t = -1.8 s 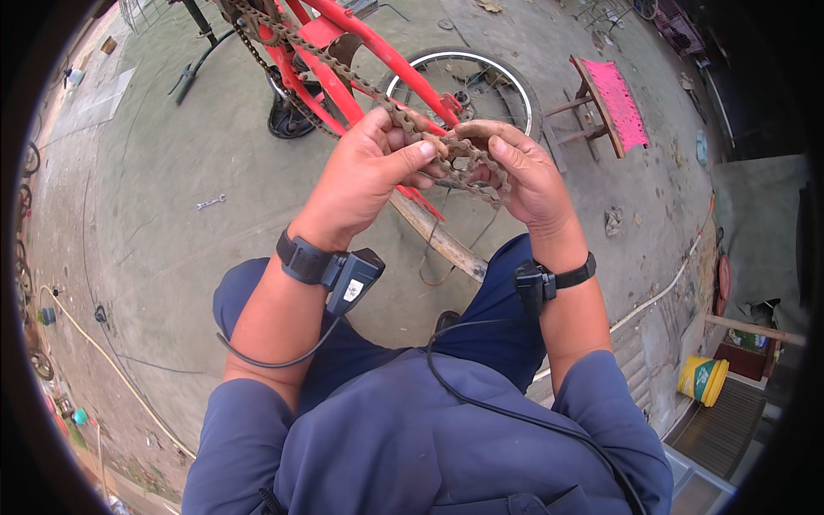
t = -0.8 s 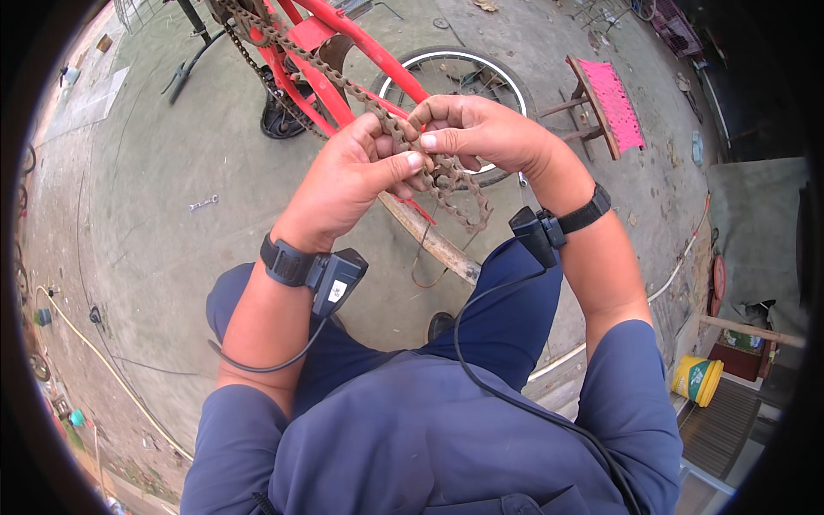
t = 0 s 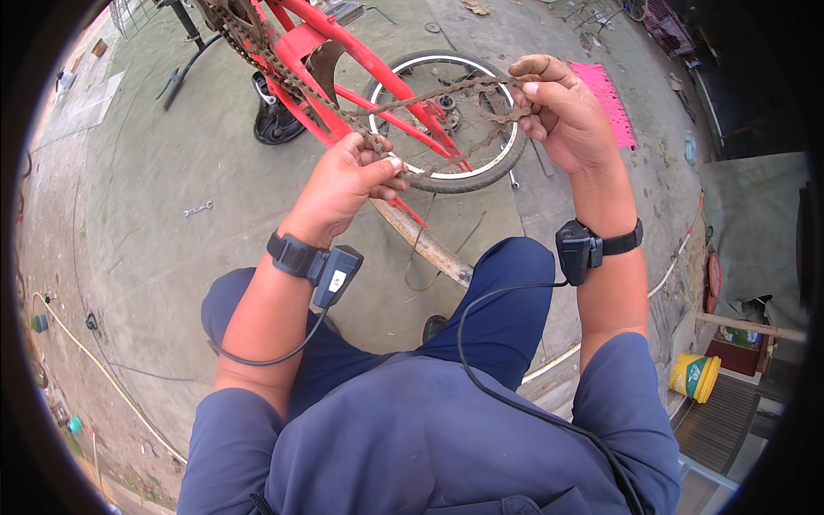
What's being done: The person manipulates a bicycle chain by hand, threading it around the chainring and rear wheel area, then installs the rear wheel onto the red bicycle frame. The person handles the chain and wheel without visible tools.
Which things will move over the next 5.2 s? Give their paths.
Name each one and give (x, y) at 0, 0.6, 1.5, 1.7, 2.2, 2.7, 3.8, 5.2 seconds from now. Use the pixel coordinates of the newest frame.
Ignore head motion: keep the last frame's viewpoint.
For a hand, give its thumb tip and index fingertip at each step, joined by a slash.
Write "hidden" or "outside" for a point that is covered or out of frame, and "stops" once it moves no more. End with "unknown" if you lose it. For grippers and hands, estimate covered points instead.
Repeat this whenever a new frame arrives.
rusty bicycle chain: (393, 108) (419, 103) (435, 178) (425, 190) (404, 195) (414, 188) (411, 164) (415, 157)
left hand: (398, 159)/(392, 147) (414, 152)/(416, 159) (488, 224)/(495, 204) (479, 231)/(483, 214) (483, 246)/(484, 232) (444, 203)/(446, 201) (399, 164)/(415, 176) (405, 153)/(445, 161)
right hand: (528, 85)/(510, 70) (605, 131)/(594, 100) (546, 169)/(509, 159) (448, 123)/(429, 137) (439, 147)/(429, 153) (467, 126)/(465, 142) (523, 135)/(510, 127) (455, 193)/(464, 163)

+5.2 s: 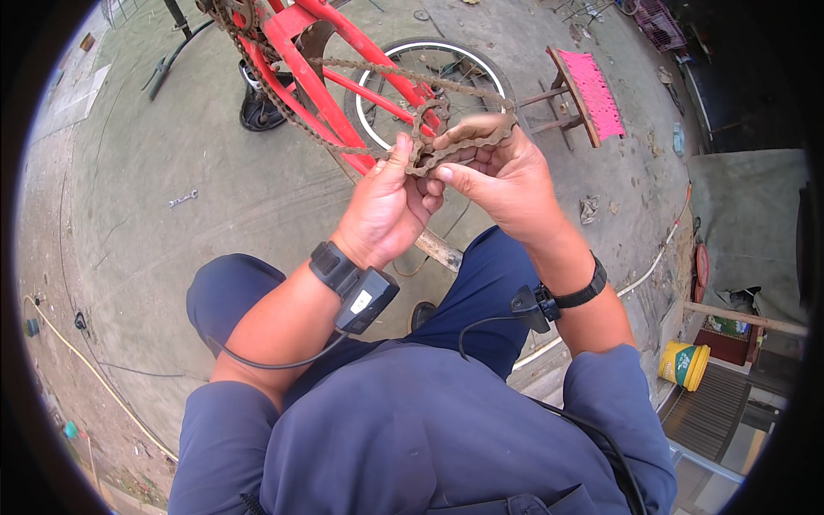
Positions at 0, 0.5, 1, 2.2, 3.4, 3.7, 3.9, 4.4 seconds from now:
rusty bicycle chain: (406, 135) (402, 136) (396, 128) (409, 139) (409, 152) (414, 151) (403, 154) (384, 149)
left hand: (395, 132)/(436, 140) (390, 131)/(431, 143) (388, 134)/(409, 132) (441, 164)/(450, 162) (443, 194)/(450, 201) (438, 194)/(443, 200) (447, 200)/(450, 206) (446, 191)/(458, 217)
right hand: (447, 171)/(456, 140) (430, 147)/(444, 133) (432, 126)/(454, 118) (429, 142)/(446, 128) (434, 154)/(434, 143) (442, 139)/(437, 135) (437, 141)/(427, 140) (453, 169)/(433, 156)

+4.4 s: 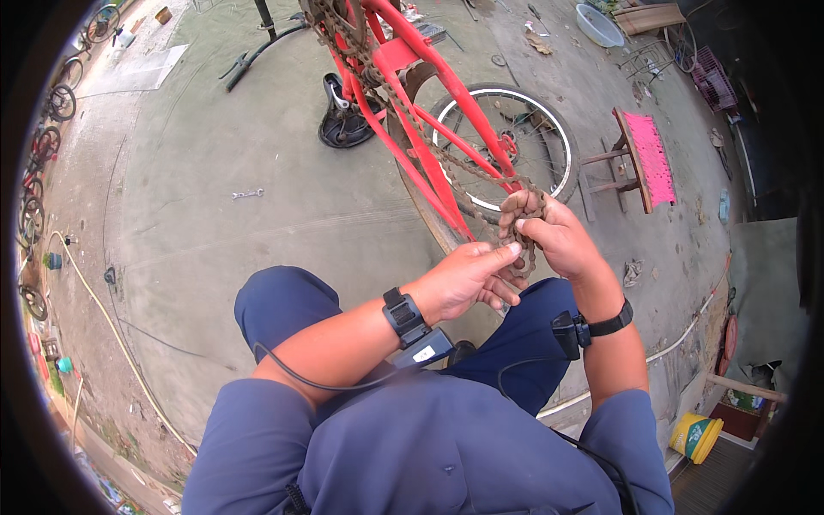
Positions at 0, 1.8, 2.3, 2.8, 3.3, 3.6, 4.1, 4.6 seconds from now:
rusty bicycle chain: (463, 193) (412, 150) (406, 150) (403, 156) (408, 164) (414, 183) (418, 191) (425, 194)
left hand: (514, 241)/(519, 267) (339, 66)/(343, 68) (330, 68)/(337, 69) (327, 76)/(331, 77) (375, 120)/(381, 126) (383, 140)/(386, 142) (406, 182)/(407, 175) (409, 162)/(428, 156)
right hand: (523, 222)/(506, 207) (533, 216)/(517, 226) (545, 195)/(519, 198) (540, 207)/(519, 204) (534, 212)/(519, 206) (520, 234)/(512, 216) (511, 245)/(497, 232) (502, 255)/(482, 247)

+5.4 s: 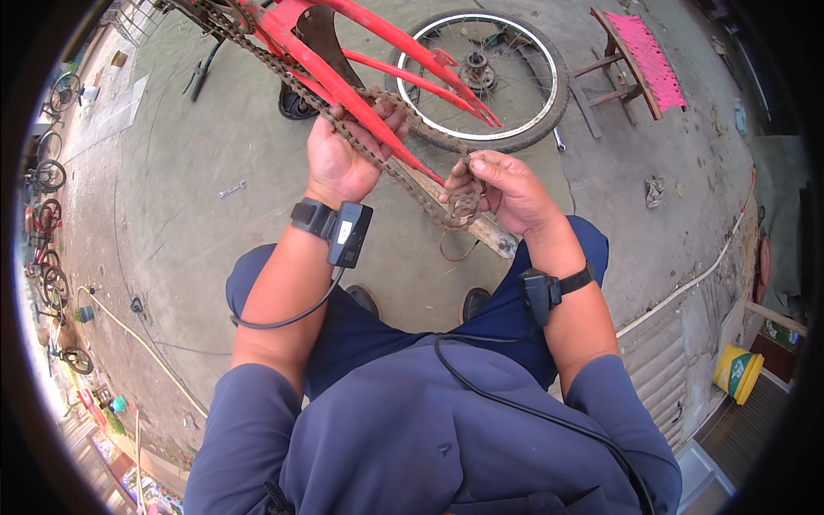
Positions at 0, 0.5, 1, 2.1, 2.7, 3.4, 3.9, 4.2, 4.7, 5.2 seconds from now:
rusty bicycle chain: (367, 152) (403, 146) (414, 139) (409, 136) (388, 96) (414, 113) (424, 104) (421, 103) (414, 109) (363, 97)
left hand: (341, 101)/(375, 93) (375, 131)/(372, 100) (435, 72)/(441, 69) (463, 115)/(474, 109) (442, 149)/(478, 142) (416, 112)/(398, 97) (424, 68)/(376, 51) (423, 70)/(385, 61) (413, 114)/(402, 112) (303, 98)/(303, 94)
right hand: (475, 160)/(457, 173) (471, 130)/(447, 149) (478, 127)/(447, 115) (459, 116)/(449, 121) (480, 109)/(471, 107) (502, 120)/(488, 100) (534, 127)/(525, 91) (526, 134)/(512, 87) (508, 129)/(476, 70) (506, 107)/(479, 49)

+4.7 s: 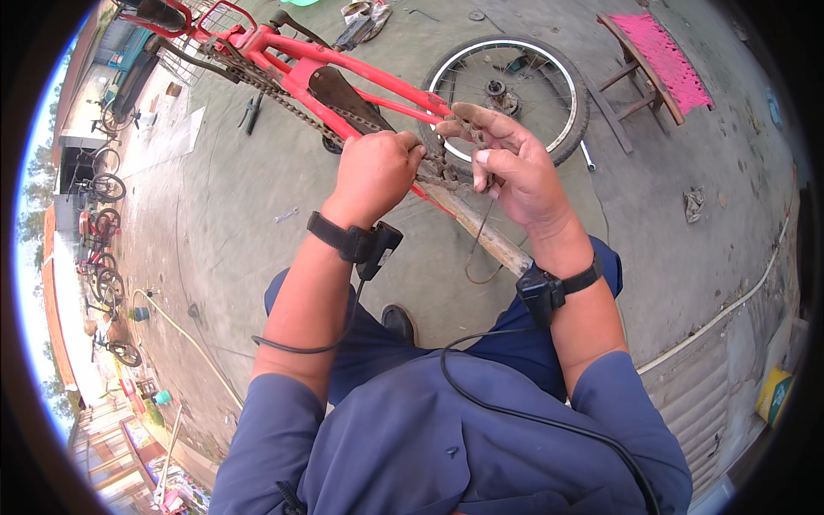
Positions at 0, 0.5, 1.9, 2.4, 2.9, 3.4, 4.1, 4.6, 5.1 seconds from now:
rusty bicycle chain: (412, 148) (373, 139) (361, 155) (359, 156) (355, 157) (338, 150) (343, 144) (350, 133) (354, 124)
left hand: (419, 151)/(411, 149) (332, 140)/(334, 135) (339, 122)/(335, 113) (330, 122)/(328, 115) (329, 120)/(329, 113) (315, 119)/(315, 113) (310, 118)/(310, 114) (313, 115)/(314, 108) (353, 147)/(348, 137)
right hand: (485, 158)/(454, 108) (477, 139)/(452, 88) (423, 116)/(404, 92) (415, 128)/(402, 111) (404, 154)/(413, 137) (351, 185)/(348, 172) (362, 146)/(356, 139) (379, 141)/(381, 136) (369, 130)/(368, 117)

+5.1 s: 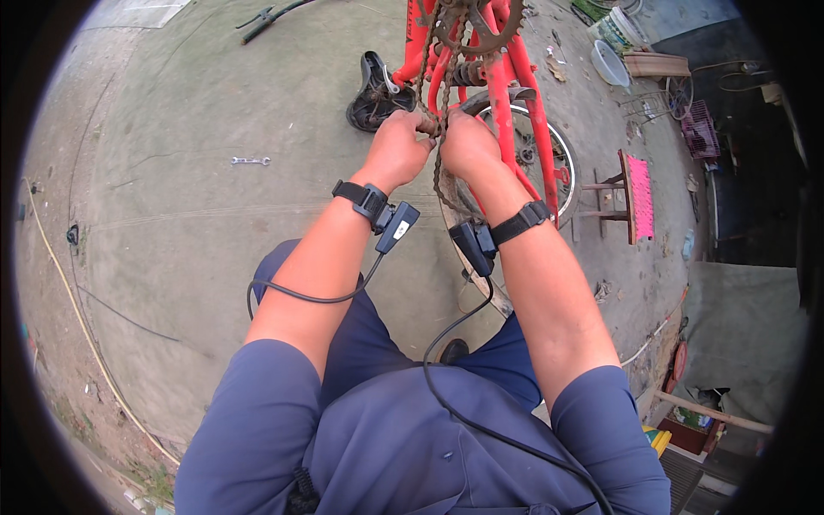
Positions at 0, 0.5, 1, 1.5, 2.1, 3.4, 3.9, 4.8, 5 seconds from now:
rusty bicycle chain: (440, 122) (430, 119) (428, 117) (426, 118) (421, 119) (459, 93) (458, 77) (479, 58) (472, 60)
left hand: (427, 143)/(428, 130) (356, 134)/(362, 128) (348, 131)/(353, 124) (359, 111)/(344, 116) (354, 105)/(342, 106) (407, 31)/(403, 36) outside outside outside
right hand: (454, 139)/(451, 124) (453, 136)/(447, 121) (451, 137)/(446, 123) (449, 140)/(443, 123) (432, 112)/(435, 107) (547, 51)/(537, 59) (580, 39)/(570, 45) outside outside

